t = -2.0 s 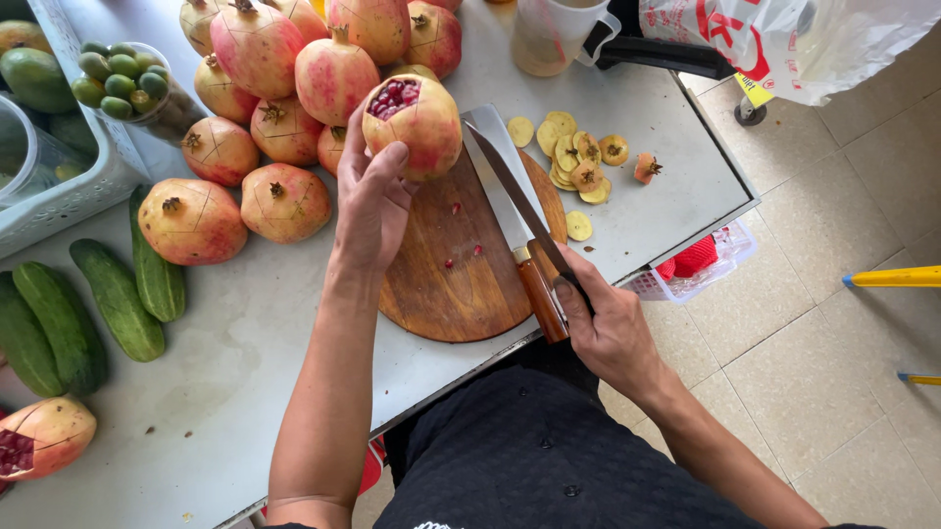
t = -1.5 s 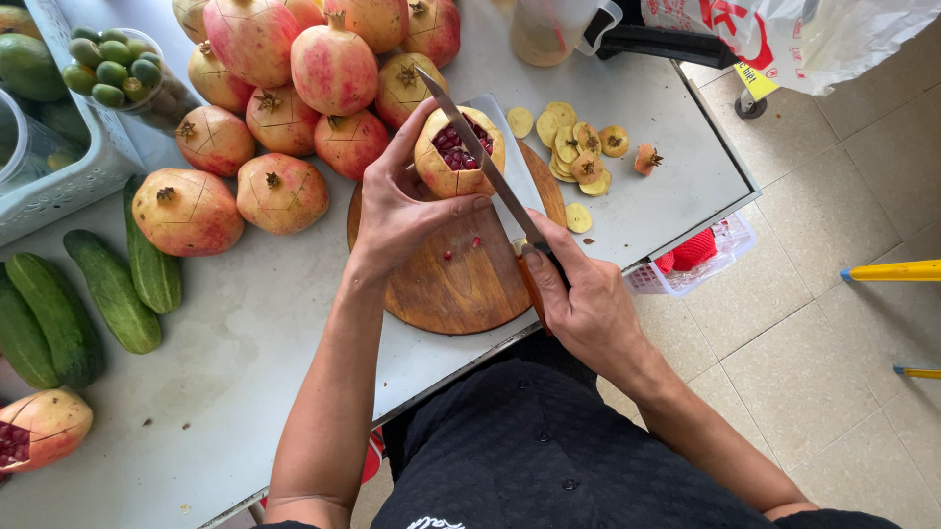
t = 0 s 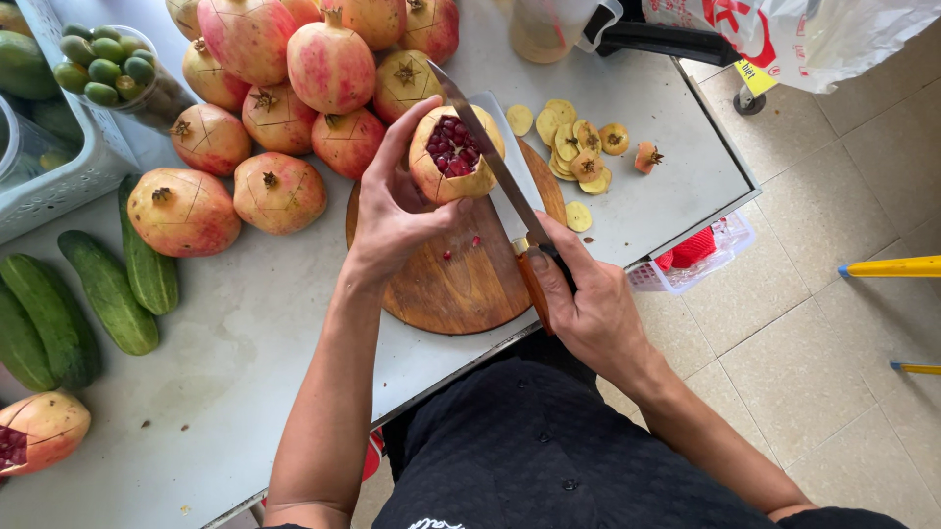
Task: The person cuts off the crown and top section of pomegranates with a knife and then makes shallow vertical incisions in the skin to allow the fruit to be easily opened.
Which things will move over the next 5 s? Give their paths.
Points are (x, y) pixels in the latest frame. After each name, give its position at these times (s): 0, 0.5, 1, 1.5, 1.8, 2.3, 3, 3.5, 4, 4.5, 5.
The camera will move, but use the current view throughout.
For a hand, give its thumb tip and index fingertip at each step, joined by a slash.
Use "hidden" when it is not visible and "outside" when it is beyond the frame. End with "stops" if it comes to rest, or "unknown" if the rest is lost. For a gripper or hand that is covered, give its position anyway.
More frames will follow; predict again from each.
black-handled knife: (504, 176) (505, 184) (502, 189) (506, 217) (523, 236) (501, 178) (483, 165) (535, 225) (503, 188) (497, 194) (499, 198)
small yellowish pomegranate: (456, 154) (463, 158) (466, 157) (431, 127) (402, 111) (452, 147) (460, 158) (393, 110) (446, 150) stops
left hand: (469, 207)/(434, 99) (486, 218)/(437, 97) (482, 207)/(444, 104) (435, 157)/(410, 84) (387, 129)/(381, 80) (481, 198)/(430, 90) (488, 205)/(442, 105) (387, 142)/(361, 71) (487, 205)/(434, 99) stops
right hand: (535, 260)/(537, 211) (534, 267)/(536, 218) (529, 265)/(530, 215) (535, 279)/(533, 233) (550, 290)/(546, 245) (530, 261)/(530, 212) (515, 243)/(517, 194) (558, 287)/(557, 242) (535, 268)/(534, 220) (527, 269)/(526, 219) (527, 270)/(526, 221)

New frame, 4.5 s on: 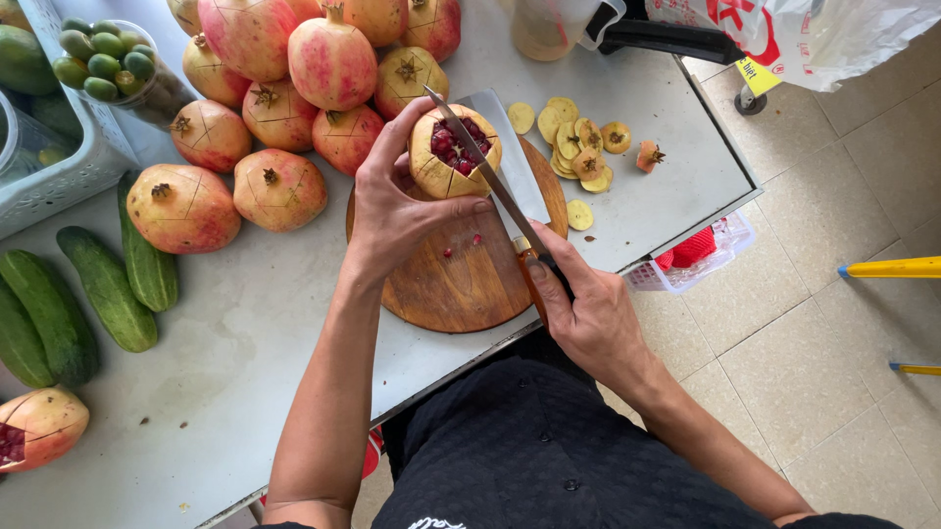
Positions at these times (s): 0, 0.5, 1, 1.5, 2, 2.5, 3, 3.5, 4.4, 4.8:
black-handled knife: (501, 193) (504, 197) (485, 157) (518, 237) (545, 196) (525, 205) (403, 223) (413, 220) (443, 214) (519, 235)
small yellowish pomegranate: (454, 151) (457, 152) (462, 159) (402, 120) (424, 144) (328, 241) (11, 512) (7, 486) stops
large pink-orange pomegranate: (182, 209) (182, 209) (182, 209) (182, 209) (182, 209) (182, 209) (182, 209) (182, 209) (229, 201) (406, 177)
left hand: (488, 205)/(436, 97) (490, 202)/(438, 98) (496, 205)/(443, 105) (413, 142)/(378, 73) (464, 196)/(401, 100) (348, 274)/(276, 228) outside outside (154, 277)/(177, 182) (311, 173)/(395, 137)
right hand: (531, 268)/(530, 218) (531, 269)/(531, 220) (517, 242)/(518, 191) (550, 292)/(547, 248) (559, 264)/(558, 224) (539, 256)/(531, 233) (441, 280)/(425, 254) (448, 276)/(437, 240) (485, 271)/(472, 232) (566, 294)/(552, 243)

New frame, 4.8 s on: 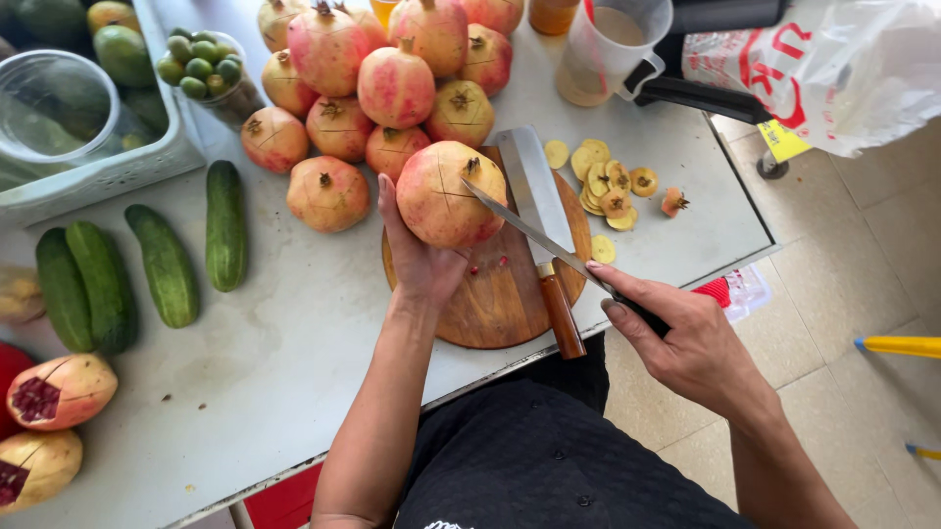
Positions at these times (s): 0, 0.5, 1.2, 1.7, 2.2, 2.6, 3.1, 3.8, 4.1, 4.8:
black-handled knife: (562, 253) (616, 258) (596, 256) (630, 242) (607, 244) (609, 259) (600, 262) (611, 265) (608, 261) (601, 259)
large pink-orange pomegranate: (451, 194) (482, 172) (498, 178) (489, 173) (489, 176) (497, 178) (482, 188) (481, 187) (486, 189) (490, 188)
left hand: (374, 182)/(449, 156) (450, 142)/(471, 128) (457, 162)/(490, 144) (468, 153)/(467, 137) (474, 164)/(459, 150) (467, 173)/(473, 146) (433, 175)/(464, 141) (455, 152)/(483, 136) stops
right hand: (603, 312)/(593, 263) (657, 316)/(645, 272) (621, 314)/(614, 281) (669, 293)/(654, 256) (631, 302)/(628, 266) (632, 304)/(624, 267) (649, 325)/(637, 284) (658, 322)/(645, 280) (652, 315)/(642, 274) (634, 322)/(629, 282)

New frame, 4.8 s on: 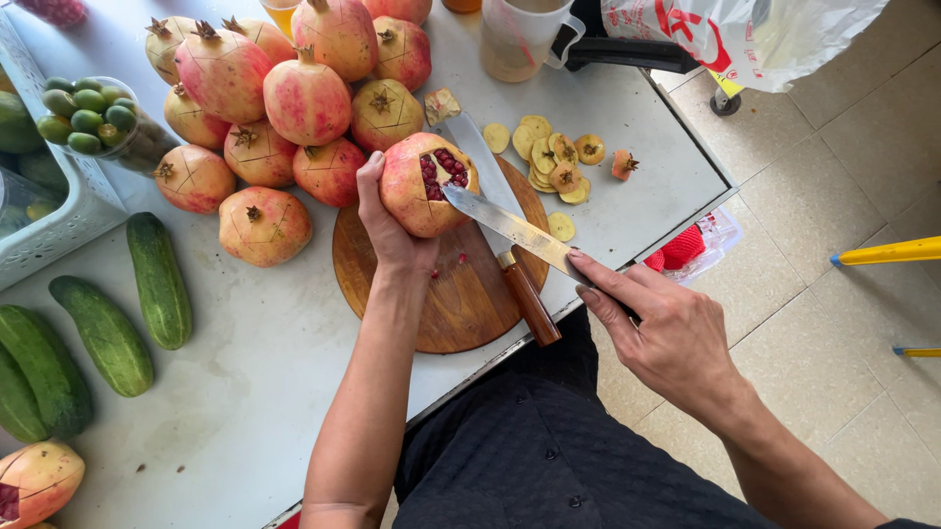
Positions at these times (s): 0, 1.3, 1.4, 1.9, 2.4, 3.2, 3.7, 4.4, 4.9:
black-handled knife: (541, 244) (611, 219) (590, 189) (532, 149) (482, 190) (478, 201) (524, 226) (478, 192) (479, 196)
large pink-orange pomegranate: (428, 185) (427, 191) (437, 193) (482, 204) (442, 167) (425, 161) (379, 132) (434, 171) (431, 171)
left hand: (373, 155)/(410, 138) (351, 170)/(423, 153) (376, 177)/(434, 152) (508, 260)/(465, 154) (474, 215)/(412, 117) (456, 203)/(392, 114) (368, 152)/(323, 102) (460, 227)/(397, 117) (451, 227)/(398, 119)
right hand: (582, 302)/(572, 262) (632, 235)/(599, 243) (592, 219)/(575, 219) (524, 204)/(525, 176) (517, 263)/(516, 224) (515, 269)/(513, 225) (551, 286)/(546, 243) (513, 272)/(511, 221) (517, 276)/(515, 225)

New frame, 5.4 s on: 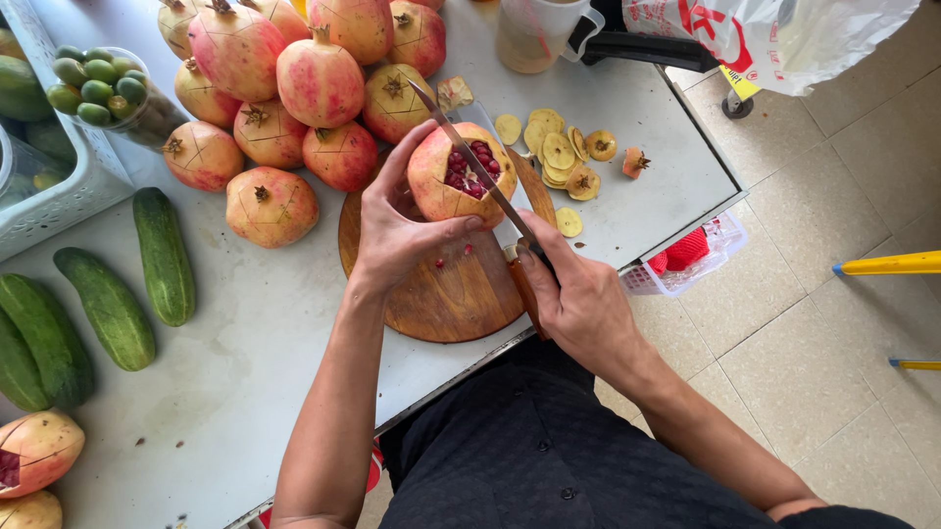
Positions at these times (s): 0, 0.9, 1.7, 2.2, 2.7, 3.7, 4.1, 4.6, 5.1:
black-handled knife: (487, 182) (533, 227) (478, 194) (470, 179) (532, 223) (504, 200) (497, 201) (496, 207) (516, 243)
large pink-orange pomegranate: (460, 175) (380, 127) (436, 156) (436, 158) (384, 126) (432, 163) (438, 159) (441, 162) (401, 134)
left hand: (479, 225)/(435, 120) (332, 143)/(348, 99) (457, 199)/(399, 107) (454, 185)/(395, 115) (331, 128)/(361, 96) (457, 210)/(390, 117) (446, 200)/(400, 113) (451, 195)/(409, 113) (376, 144)/(362, 96)
right hand: (523, 258)/(523, 204) (563, 295)/(561, 245) (511, 271)/(511, 221) (508, 260)/(508, 208) (552, 292)/(552, 243) (533, 277)/(532, 229) (528, 279)/(525, 229) (530, 281)/(528, 231) (548, 300)/(545, 253)

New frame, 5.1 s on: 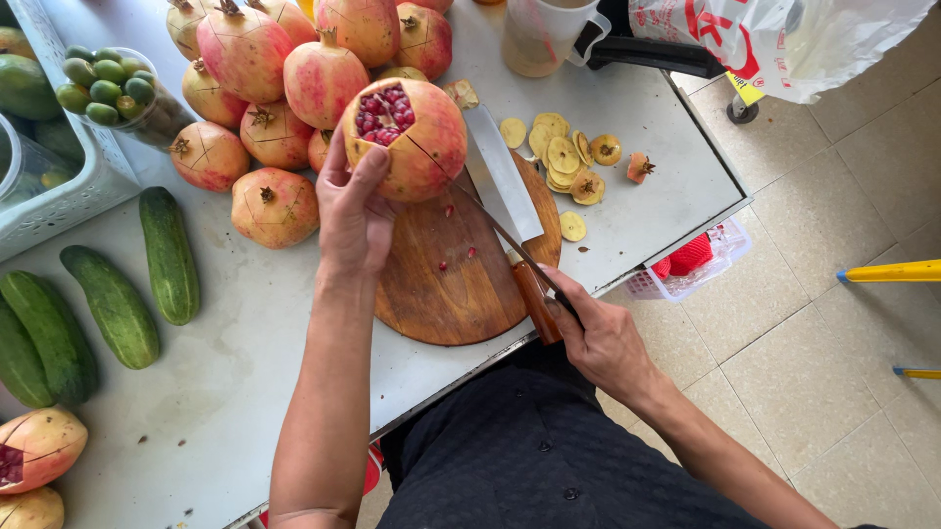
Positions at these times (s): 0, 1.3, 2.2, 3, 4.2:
black-handled knife: (518, 248) (505, 190) (513, 238) (465, 212) (357, 262)
large pink-orange pomegranate: (404, 140) (459, 175) (423, 148) (126, 347) outside
left hand: (379, 149)/(365, 101) (487, 231)/(429, 120) (436, 192)/(383, 94) (255, 310)/(130, 291) outside
right hand: (549, 305)/(546, 258) (535, 272)/(534, 228) (545, 300)/(543, 253) (489, 275)/(482, 258) (402, 308)/(389, 280)

